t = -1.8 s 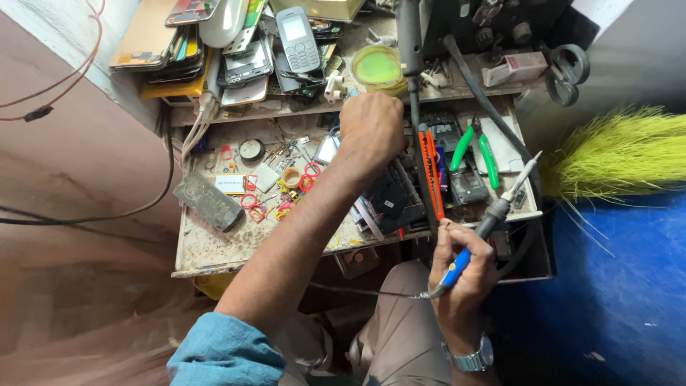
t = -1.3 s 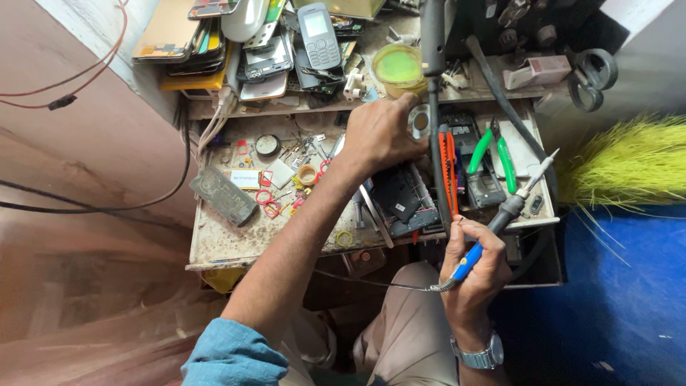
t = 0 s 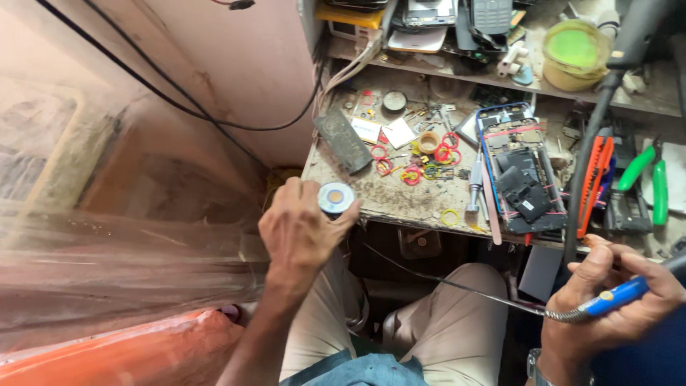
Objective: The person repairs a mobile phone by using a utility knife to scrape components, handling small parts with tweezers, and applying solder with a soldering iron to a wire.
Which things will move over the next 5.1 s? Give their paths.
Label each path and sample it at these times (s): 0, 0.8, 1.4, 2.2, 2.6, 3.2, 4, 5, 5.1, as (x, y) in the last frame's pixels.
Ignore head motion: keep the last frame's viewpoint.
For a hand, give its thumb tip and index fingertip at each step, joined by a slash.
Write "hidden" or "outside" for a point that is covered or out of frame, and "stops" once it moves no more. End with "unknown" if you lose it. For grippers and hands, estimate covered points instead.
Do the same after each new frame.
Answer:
blue soldering iron: (659, 277) (521, 234) (422, 223) (444, 239) (437, 254) (440, 261) (566, 290) (502, 328) (518, 326)
small thin wire: hidden hidden (379, 240) (346, 212) (361, 205) (368, 209) (378, 213) stops
left hand: (359, 200)/(319, 195) (382, 241)/(358, 218) (374, 264)/(362, 250) (342, 222)/(334, 215) (360, 217)/(355, 207) (365, 205)/(363, 193) (376, 225)/(374, 217) (367, 227)/(363, 220) (367, 227)/(363, 220)
right hand: (596, 261)/(626, 262) (469, 246)/(497, 244) (389, 250)/(414, 238) (433, 259)/(454, 216) (425, 245)/(441, 227) (430, 248)/(442, 241) (563, 270)/(555, 279) (487, 302)/(497, 308) (508, 300)/(516, 303)

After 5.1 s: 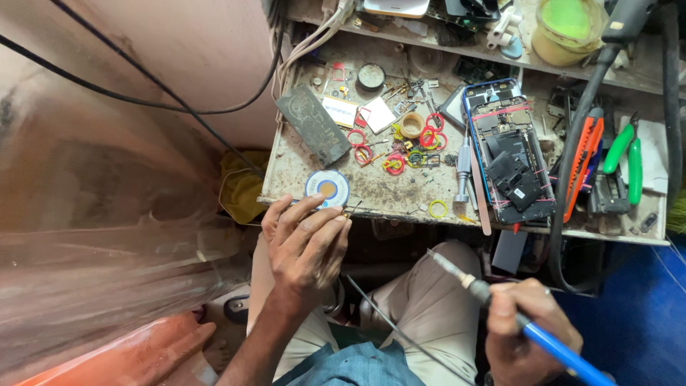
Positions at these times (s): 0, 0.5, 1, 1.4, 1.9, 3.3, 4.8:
blue soldering iron: (511, 314) (470, 239) (467, 237) (464, 235) (464, 236) (476, 239) (462, 242)
left hand: (347, 224)/(342, 218) (352, 213)/(348, 207) stops
right hand: (500, 289)/(507, 290) (459, 225)/(461, 219) (454, 221)/(456, 223) (448, 219)/(453, 222) (448, 218)/(452, 220) (467, 225)/(463, 224) (443, 228)/(446, 224)

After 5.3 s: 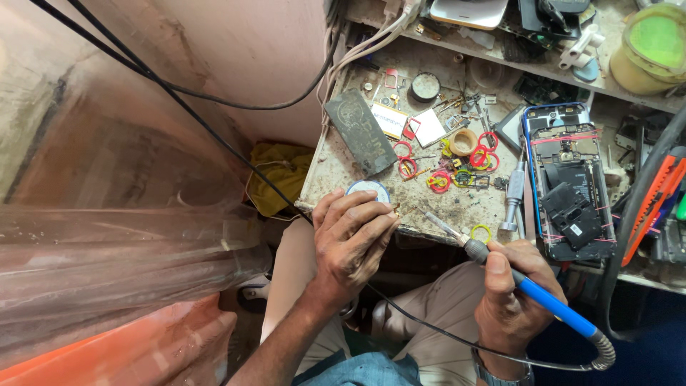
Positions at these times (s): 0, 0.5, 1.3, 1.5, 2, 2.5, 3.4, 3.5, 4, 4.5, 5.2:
blue soldering iron: (509, 272) (509, 272) (509, 272) (510, 273) (497, 269) (498, 271) (500, 275) (500, 275) (501, 275) (510, 278) (509, 347)
right hand: (493, 255)/(493, 251) (491, 255)/(492, 250) (490, 255)/(492, 251) (494, 254)/(494, 249) (475, 248)/(484, 241) (480, 248)/(487, 243) (481, 258)/(487, 252) (481, 258)/(487, 252) (481, 258)/(486, 251) (494, 262)/(494, 254) (486, 324)/(502, 323)

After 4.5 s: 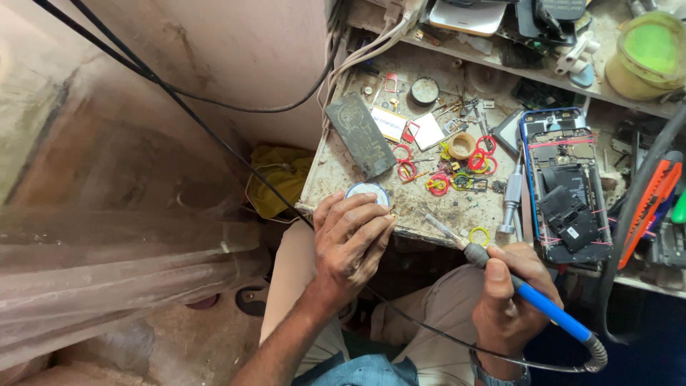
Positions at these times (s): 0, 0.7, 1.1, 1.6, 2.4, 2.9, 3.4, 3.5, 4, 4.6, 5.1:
blue soldering iron: (508, 278) (504, 341) (505, 342) (519, 347) (511, 339) (415, 269) (278, 302) (214, 272) (114, 156) (196, 188) (220, 188)
round blue and white solder spool: (367, 195) (367, 195) (367, 195) (367, 195) (367, 195) (367, 195) (367, 195) (367, 195) (367, 195) (369, 196) (408, 161)
small thin wire: (397, 214) (402, 219) (411, 222) (425, 220) hidden hidden hidden hidden hidden hidden hidden
left hand: (392, 225)/(390, 219) (396, 228)/(390, 224) (400, 231)/(397, 227) (415, 231)/(413, 220) (413, 311)/(409, 304) (396, 350)/(392, 310) (281, 316)/(268, 307) (200, 292)/(191, 267) (50, 188)/(93, 146) (155, 186)/(161, 171) (187, 187)/(197, 175)
right hand: (491, 262)/(492, 254) (484, 323)/(501, 322) (487, 326)/(505, 321) (501, 335)/(524, 329) (482, 324)/(512, 318) (422, 282)/(424, 253) (403, 355)/(417, 320) (429, 357)/(443, 329) (475, 340)/(484, 323) (355, 225)/(381, 187) (393, 189)/(428, 156)

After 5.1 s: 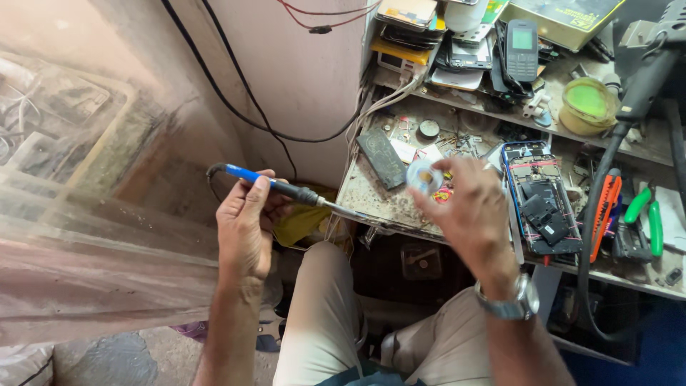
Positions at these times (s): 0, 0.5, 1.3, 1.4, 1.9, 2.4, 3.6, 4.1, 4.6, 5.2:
blue soldering iron: (281, 188) (334, 184) (340, 179) (339, 180) (339, 177) (338, 179) (353, 183) stops
round blue and white solder spool: (424, 177) (429, 146) (436, 150) stops
dark grey rectangular block: (383, 159) (383, 159) (382, 143) (376, 151) (355, 168) (358, 178) (371, 181) stops
small thin wire: hidden hidden hidden hidden hidden hidden hidden hidden (436, 229) (449, 234)
left hand: (262, 181)/(268, 175) (320, 178)/(318, 171) (331, 173)/(322, 173) (331, 172)/(323, 174) (333, 173)/(327, 174) (335, 176)/(328, 175) (353, 276)/(349, 266) (399, 297)/(394, 286) (409, 303)/(405, 292) (426, 275)/(424, 263)
right hand: (414, 195)/(440, 171) (418, 151)/(447, 137) (373, 158)/(397, 133) (368, 166)/(389, 144) (341, 175)/(364, 169) (351, 175)/(375, 181) (518, 247)/(526, 244) (520, 242)/(529, 240) (446, 227)/(447, 222) (453, 226)/(459, 224)

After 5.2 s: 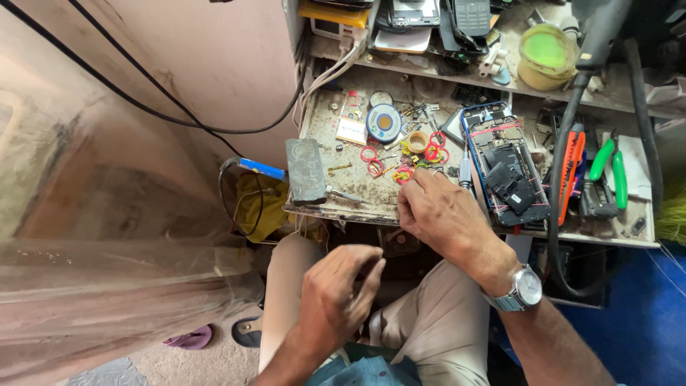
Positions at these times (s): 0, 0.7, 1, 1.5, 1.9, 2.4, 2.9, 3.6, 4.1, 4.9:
metal tweezers: (478, 191) (478, 191) (478, 191) (478, 191) (486, 204) (533, 221) (495, 231) (500, 225) (490, 244) (444, 249)
small thin wire: (400, 214) (418, 221) (421, 255) (421, 257) (399, 240) (387, 229) (394, 226) (394, 228) (391, 229) (398, 257)
left hand: (379, 263)/(374, 252) (408, 228)/(407, 220) (415, 262)/(413, 249) (408, 266)/(405, 254) (389, 249)/(385, 239) (378, 238)/(372, 229) (387, 235)/(379, 227) (387, 235)/(380, 227) (383, 237)/(377, 230) (389, 263)/(384, 255)
right hand: (406, 202)/(412, 199) (435, 223)/(430, 223) (436, 255)/(426, 260) (474, 248)/(482, 247) (488, 234)/(501, 240) (574, 234)/(587, 243) (468, 228)/(483, 217) (474, 218)/(485, 208) (460, 237)/(469, 228) (417, 258)/(410, 258)

